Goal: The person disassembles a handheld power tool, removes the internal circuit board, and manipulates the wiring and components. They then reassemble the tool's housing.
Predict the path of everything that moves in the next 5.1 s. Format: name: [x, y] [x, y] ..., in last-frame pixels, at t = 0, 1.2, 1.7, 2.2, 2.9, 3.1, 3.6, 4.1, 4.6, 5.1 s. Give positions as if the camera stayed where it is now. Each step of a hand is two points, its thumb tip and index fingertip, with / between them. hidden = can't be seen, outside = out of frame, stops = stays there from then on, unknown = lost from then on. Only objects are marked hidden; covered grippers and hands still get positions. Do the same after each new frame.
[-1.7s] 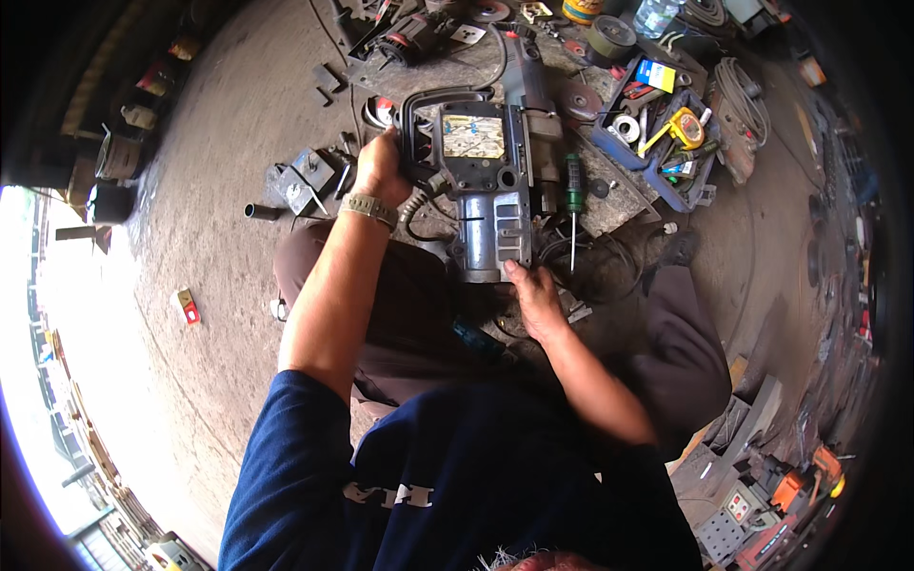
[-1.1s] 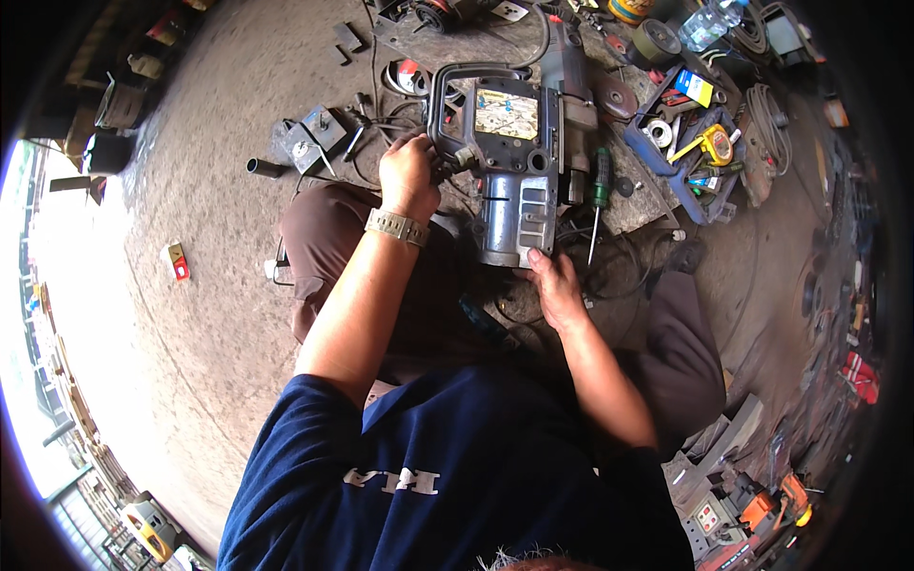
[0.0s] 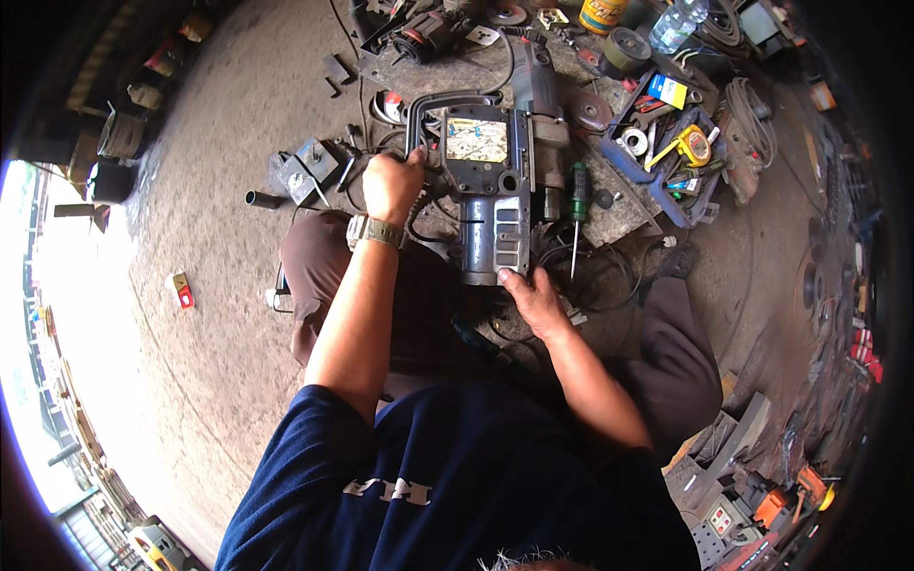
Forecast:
left hand: [422, 150]/[399, 172] [408, 129]/[428, 130] [407, 141]/[424, 136] [402, 132]/[422, 134] [404, 138]/[421, 139] stops
right hand: [501, 273]/[500, 256] [511, 272]/[509, 256] [509, 274]/[507, 256] [505, 275]/[503, 248] [501, 273]/[505, 237] stops

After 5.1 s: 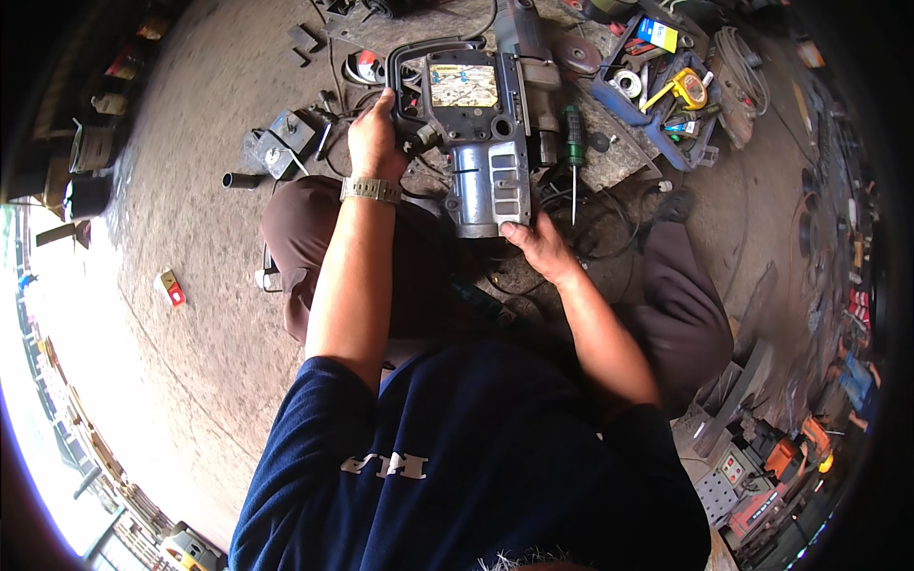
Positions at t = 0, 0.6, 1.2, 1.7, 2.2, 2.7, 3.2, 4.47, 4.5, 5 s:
left hand: [389, 93]/[402, 93] [407, 137]/[410, 139] [430, 134]/[431, 143] [420, 127]/[429, 149] [429, 122]/[435, 144] [424, 121]/[431, 145] [419, 125]/[429, 144] [402, 131]/[420, 155] [397, 134]/[417, 158] [417, 129]/[432, 145]

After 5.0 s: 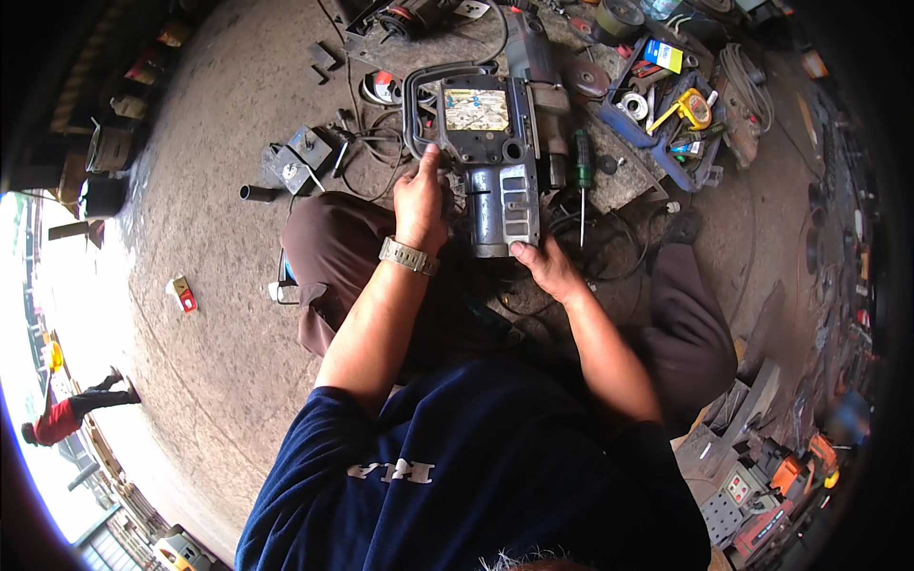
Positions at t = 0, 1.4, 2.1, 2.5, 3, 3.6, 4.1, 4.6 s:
left hand: [433, 151]/[446, 167] [436, 143]/[446, 160] [431, 146]/[441, 162] [437, 144]/[439, 155] [423, 139]/[436, 162] [418, 142]/[423, 157] [365, 114]/[418, 121] [396, 94]/[434, 100]

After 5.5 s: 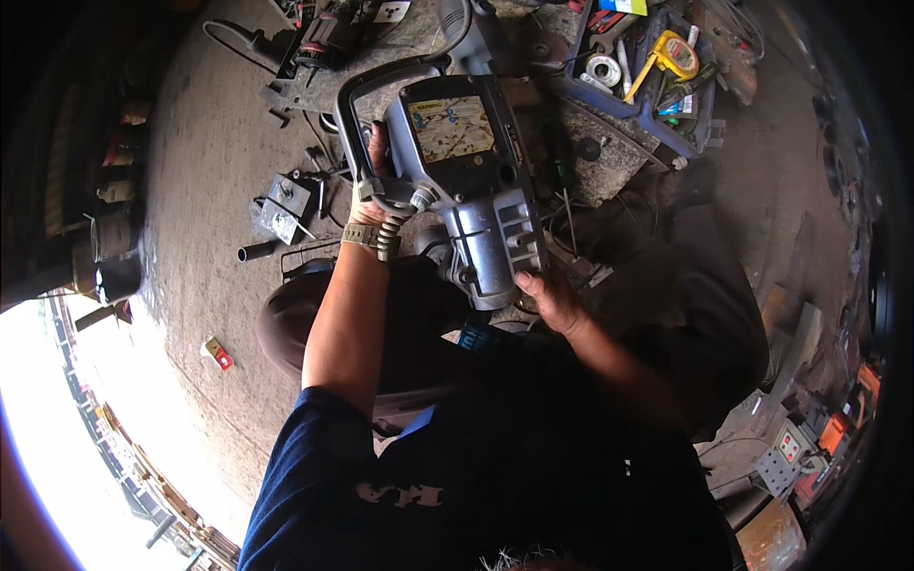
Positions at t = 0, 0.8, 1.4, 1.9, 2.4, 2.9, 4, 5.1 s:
gray-blue power tool with loop handle: [460, 168] [465, 153] [499, 148] [533, 138] [498, 149] [506, 146] [477, 156] [513, 148]
left hand: [371, 124]/[413, 112] [417, 145]/[390, 120] [440, 110]/[454, 96] [496, 88]/[504, 81] [444, 95]/[457, 93] [419, 99]/[444, 119] [407, 139]/[427, 146] [446, 108]/[467, 144]
right hand: [520, 273]/[502, 248] [533, 266]/[503, 249] [607, 244]/[539, 235] [638, 226]/[554, 221] [587, 243]/[517, 235] [603, 244]/[526, 229] [566, 259]/[512, 248] [622, 232]/[544, 233]

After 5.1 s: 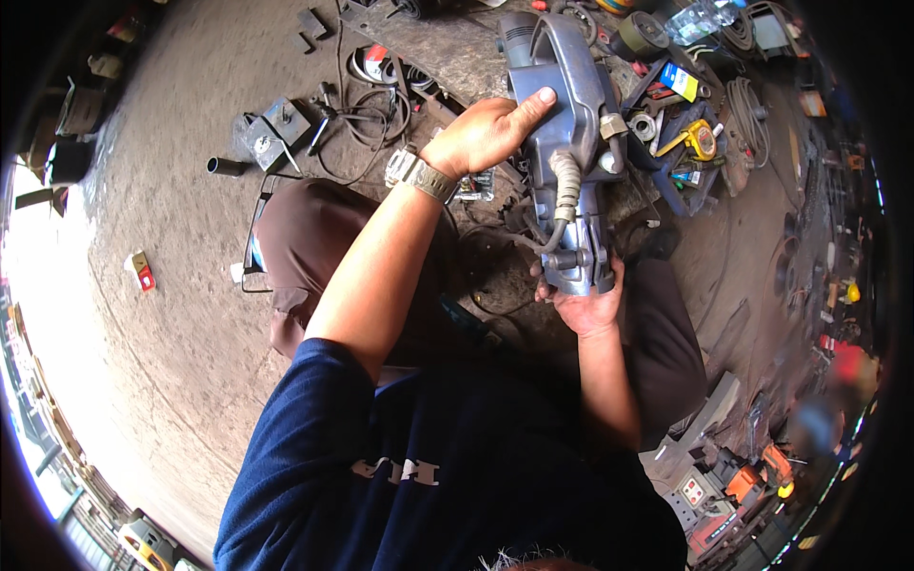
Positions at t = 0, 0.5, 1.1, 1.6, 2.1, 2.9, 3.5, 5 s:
gray-blue power tool with loop handle: [568, 150] [586, 148] [596, 157] stops
small circuit board with attached wires: [476, 186] [476, 186] [476, 186] [476, 186] [476, 186] [476, 186] [476, 186] [451, 192]
left hand: [556, 93]/[527, 131] [511, 110]/[524, 118] [534, 149]/[543, 140] [537, 152]/[542, 143] [491, 150]/[481, 142] [548, 170]/[536, 155] [551, 169]/[531, 133] [428, 162]/[458, 166]
right hand: [624, 250]/[554, 231] [637, 245]/[564, 234] [643, 248]/[573, 239] [641, 247]/[570, 237] [640, 243]/[574, 224] [643, 267]/[592, 237] [489, 240]/[507, 211] [461, 184]/[456, 175]

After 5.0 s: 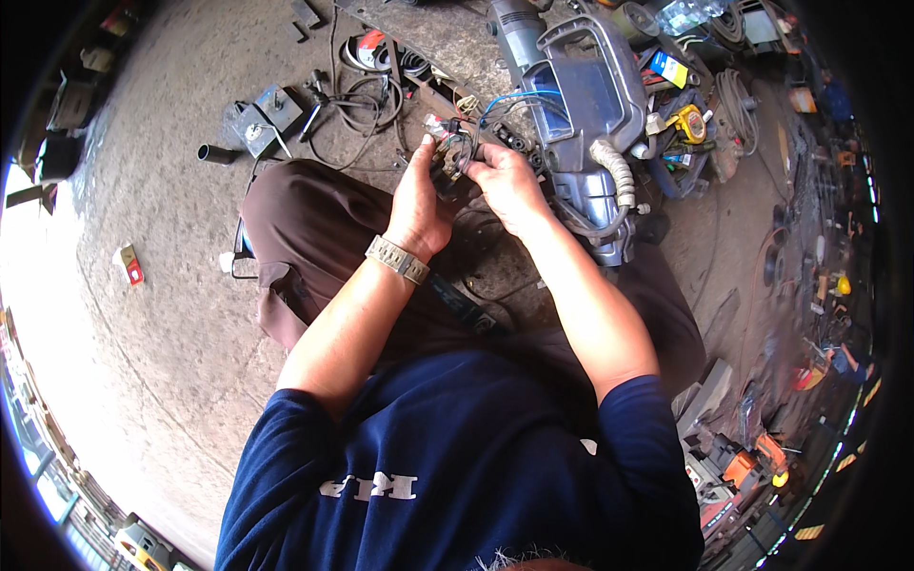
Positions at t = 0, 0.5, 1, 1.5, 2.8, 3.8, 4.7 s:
small circuit board with attached wires: [448, 168] [447, 164] [449, 166] [429, 170] [549, 176] stops
left hand: [425, 140]/[456, 144] [418, 145]/[441, 145] [431, 144]/[454, 147] [402, 147]/[420, 147] [536, 110]/[542, 115] [576, 119]/[566, 111] [572, 100]/[564, 105]
right hand: [458, 162]/[453, 155] [459, 157]/[464, 160] [461, 160]/[458, 156] [490, 153]/[486, 157] [627, 151]/[636, 143] [622, 161]/[634, 154] [626, 150]/[639, 154]

